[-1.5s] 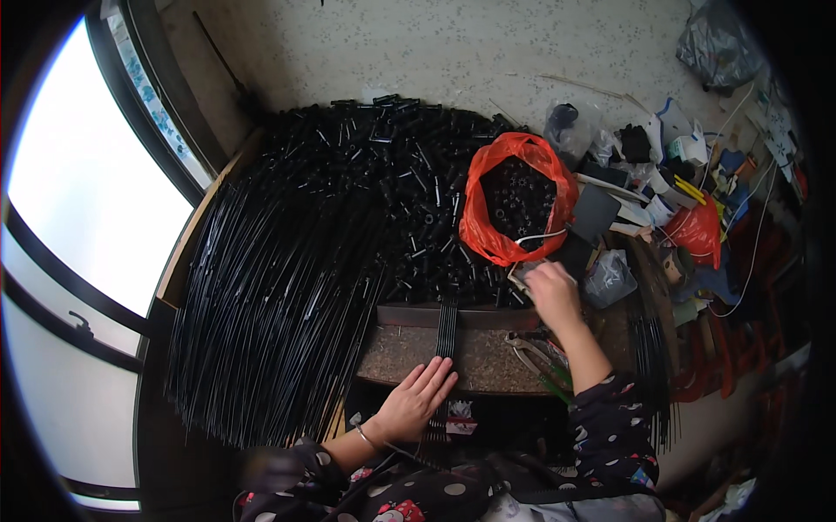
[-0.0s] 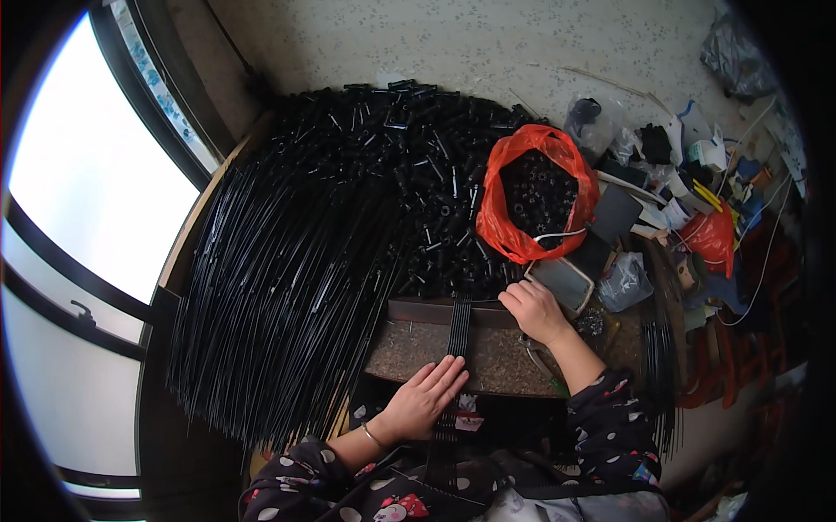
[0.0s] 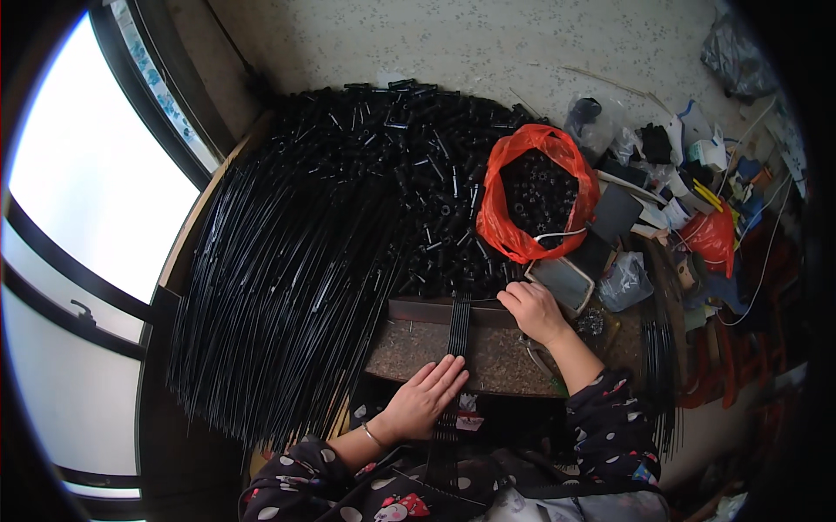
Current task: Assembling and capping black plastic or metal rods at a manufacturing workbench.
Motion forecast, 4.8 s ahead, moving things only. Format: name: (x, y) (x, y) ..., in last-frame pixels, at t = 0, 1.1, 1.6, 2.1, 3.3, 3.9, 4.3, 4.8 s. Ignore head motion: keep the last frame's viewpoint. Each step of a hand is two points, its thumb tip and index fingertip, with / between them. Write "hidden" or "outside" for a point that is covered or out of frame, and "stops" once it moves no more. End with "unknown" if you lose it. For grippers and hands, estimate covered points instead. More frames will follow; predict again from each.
bundle of black umbrella ribs: (457, 339) (459, 338) (463, 337) (462, 346) (459, 342) (454, 353) (461, 361) (448, 391)
left hand: (443, 412)/(464, 370) (442, 413)/(466, 372) (440, 413)/(468, 370) (440, 425)/(467, 379) (442, 421)/(469, 376) (465, 439)/(462, 379) (471, 434)/(481, 390) (457, 342)/(464, 357)
right hand: (509, 302)/(506, 299) (503, 310)/(493, 307) (556, 278)/(561, 273) (509, 309)/(501, 304) (515, 303)/(504, 299) (480, 383)/(456, 325) (546, 520)/(516, 499) (439, 440)/(431, 421)

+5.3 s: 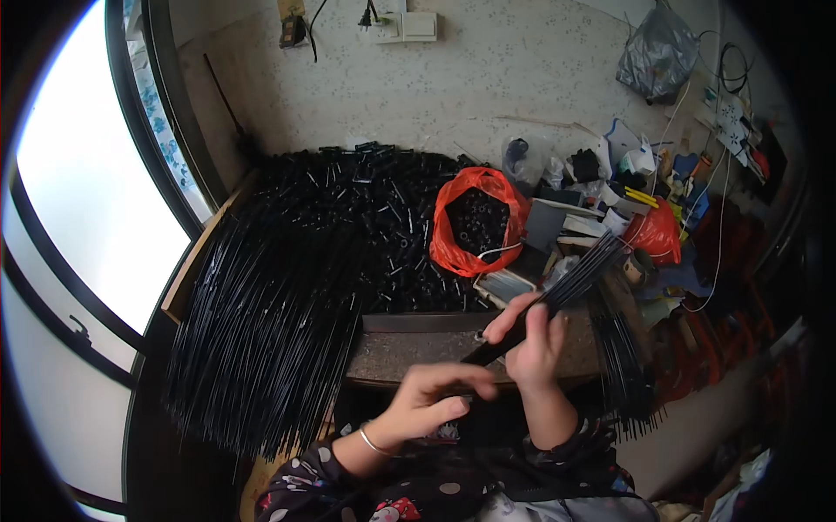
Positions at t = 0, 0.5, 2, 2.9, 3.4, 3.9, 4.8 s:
bundle of black umbrella ribs: (542, 308) (472, 402) (448, 423) (440, 422) stops
black plastic umbrella runner: hidden hidden (394, 385) (399, 389) (399, 391) (410, 386) (400, 368)
left hand: (467, 404)/(489, 379) (459, 384)/(492, 348) (416, 388)/(421, 380) (423, 394)/(424, 379) (425, 397)/(423, 384) (426, 395)/(426, 386) (423, 381)/(431, 368)
right hand: (540, 306)/(517, 302) (460, 372)/(451, 364) (452, 385)/(449, 380) (440, 394)/(444, 386) (438, 395)/(434, 395) (441, 393)/(427, 391) (439, 401)/(430, 402)

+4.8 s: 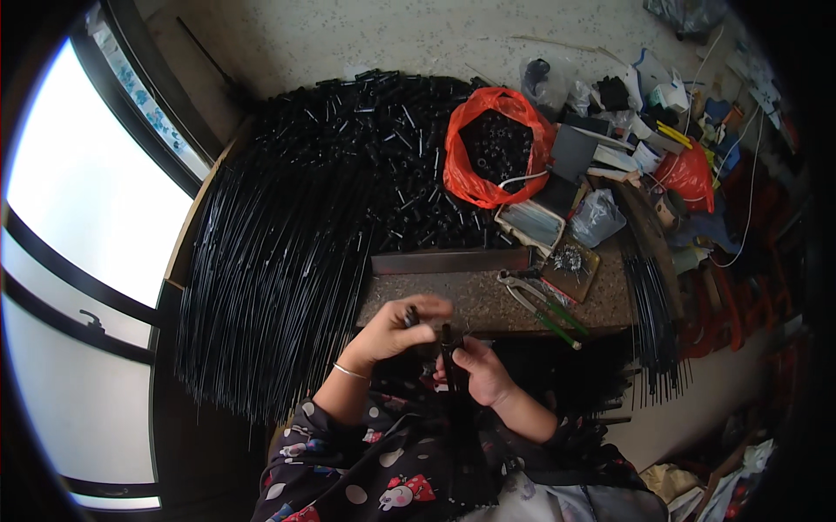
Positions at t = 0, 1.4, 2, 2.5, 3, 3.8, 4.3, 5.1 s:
bundle of black umbrella ribs: (453, 373) (453, 375) (463, 377) (462, 379) (461, 387) (432, 341) (422, 348) (424, 328)
black plastic umbrella runner: (411, 317) (440, 314) (465, 321) (463, 320) (468, 342) (453, 319) (438, 339) (431, 316)
thin metal wire: hidden hidden hidden hidden hidden (474, 350) (465, 344) (450, 335)
left hand: (437, 333)/(447, 315) (456, 320)/(438, 323) (462, 356)/(456, 323) (454, 339)/(452, 328) (454, 363)/(450, 353) (455, 351)/(447, 328) (436, 369)/(438, 343) (453, 346)/(450, 328)
right hand: (456, 353)/(446, 353) (453, 351)/(451, 352) (469, 348)/(464, 347) (471, 345)/(464, 342) (476, 366)/(460, 363) (451, 355)/(453, 344) (446, 368)/(446, 349) (442, 341)/(458, 325)

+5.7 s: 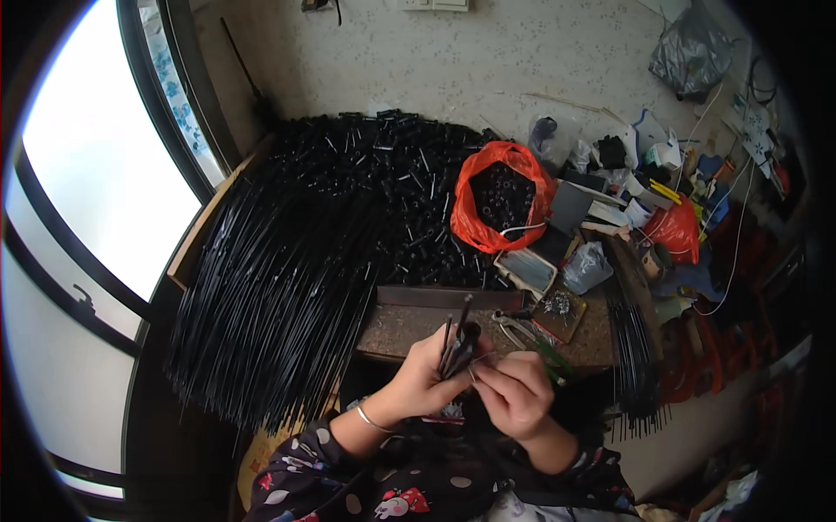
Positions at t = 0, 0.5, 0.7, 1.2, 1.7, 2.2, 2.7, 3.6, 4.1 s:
bundle of black umbrella ribs: (456, 355) (468, 364) (395, 317) (392, 342) (403, 341) (409, 325) (401, 317) (403, 320) (374, 334)
green-handled pincers: (525, 339) (511, 357) (500, 349) (482, 408) (473, 406) (463, 400) (463, 392) (477, 371) (471, 365)
black plastic umbrella runner: (469, 335) (492, 345) (403, 293) (401, 318) (422, 322) (428, 308) (412, 301) (393, 312) (383, 318)
left hand: (474, 367)/(468, 360) (492, 382)/(496, 334) (451, 384)/(422, 266) (438, 422)/(427, 287) (450, 416)/(439, 314) (447, 406)/(441, 315) (452, 381)/(430, 320) (443, 342)/(421, 311) (403, 365)/(393, 323)
right hand: (477, 380)/(482, 371) (519, 391)/(517, 376) (511, 415)/(521, 401) (533, 428)/(507, 445) (489, 460)/(477, 451) (477, 462)/(466, 462) (466, 430)/(451, 415) (483, 404)/(484, 388) (517, 402)/(514, 389)

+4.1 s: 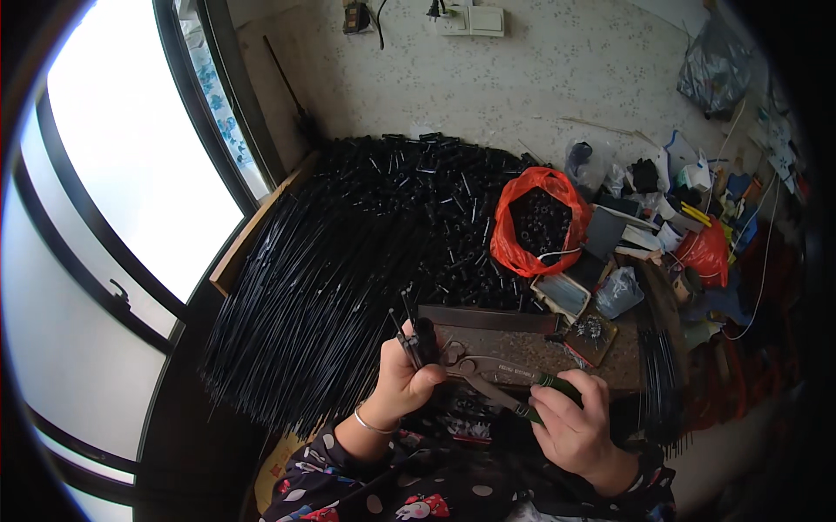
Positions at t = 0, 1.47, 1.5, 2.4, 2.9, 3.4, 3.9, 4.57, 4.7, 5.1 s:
bundle of black umbrella ribs: (415, 350) (453, 339) (454, 337) (453, 338) (453, 338) (474, 339) (463, 344) (522, 358) (526, 361) (498, 382)
green-handled pincers: (503, 382) (503, 421) (501, 419) (505, 419) (502, 402) (499, 405) (571, 324) (619, 309) (614, 321) (599, 334)
black plastic umbrella runner: (425, 335) (472, 331) (473, 329) (470, 322) (469, 321) hidden hidden (533, 351) (540, 349) (509, 369)
left hand: (442, 379)/(433, 341) (483, 358)/(478, 352) (489, 357)/(484, 352) (490, 403)/(482, 336) (499, 388)/(477, 343) (521, 366)/(499, 345) (510, 377)/(493, 338) (552, 386)/(547, 343) (563, 390)/(552, 339) (540, 414)/(525, 351)
right hand: (543, 419)/(542, 406) (509, 452)/(501, 440) (503, 463)/(493, 454) (506, 458)/(493, 443) (503, 438)/(488, 413) (478, 439)/(480, 438) (582, 342)/(588, 331) (568, 348)/(580, 342) (552, 373)/(568, 358) (519, 398)/(542, 374)

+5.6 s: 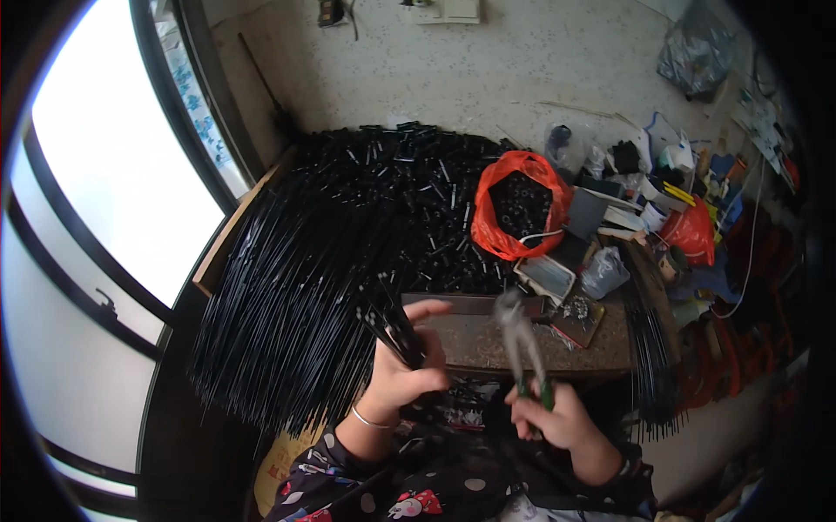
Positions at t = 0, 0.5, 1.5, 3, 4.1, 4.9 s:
bundle of black umbrella ribs: (398, 334) (471, 375) (439, 339) (492, 365) (467, 363) (446, 348)
green-handled pincers: (522, 348) (546, 364) (582, 290) (597, 315) (543, 298) (506, 399)
black plastic umbrella runner: hidden hidden hidden (503, 350) hidden (456, 333)
left hand: (453, 380)/(445, 305) (502, 401)/(490, 361) (491, 372)/(472, 333) (537, 395)/(514, 331) (505, 388)/(498, 323) (489, 365)/(469, 340)
right hand: (514, 407)/(510, 403) (539, 422)/(518, 371) (579, 320)/(587, 309) (515, 369)/(532, 353) (509, 372)/(510, 352) (521, 430)/(500, 408)

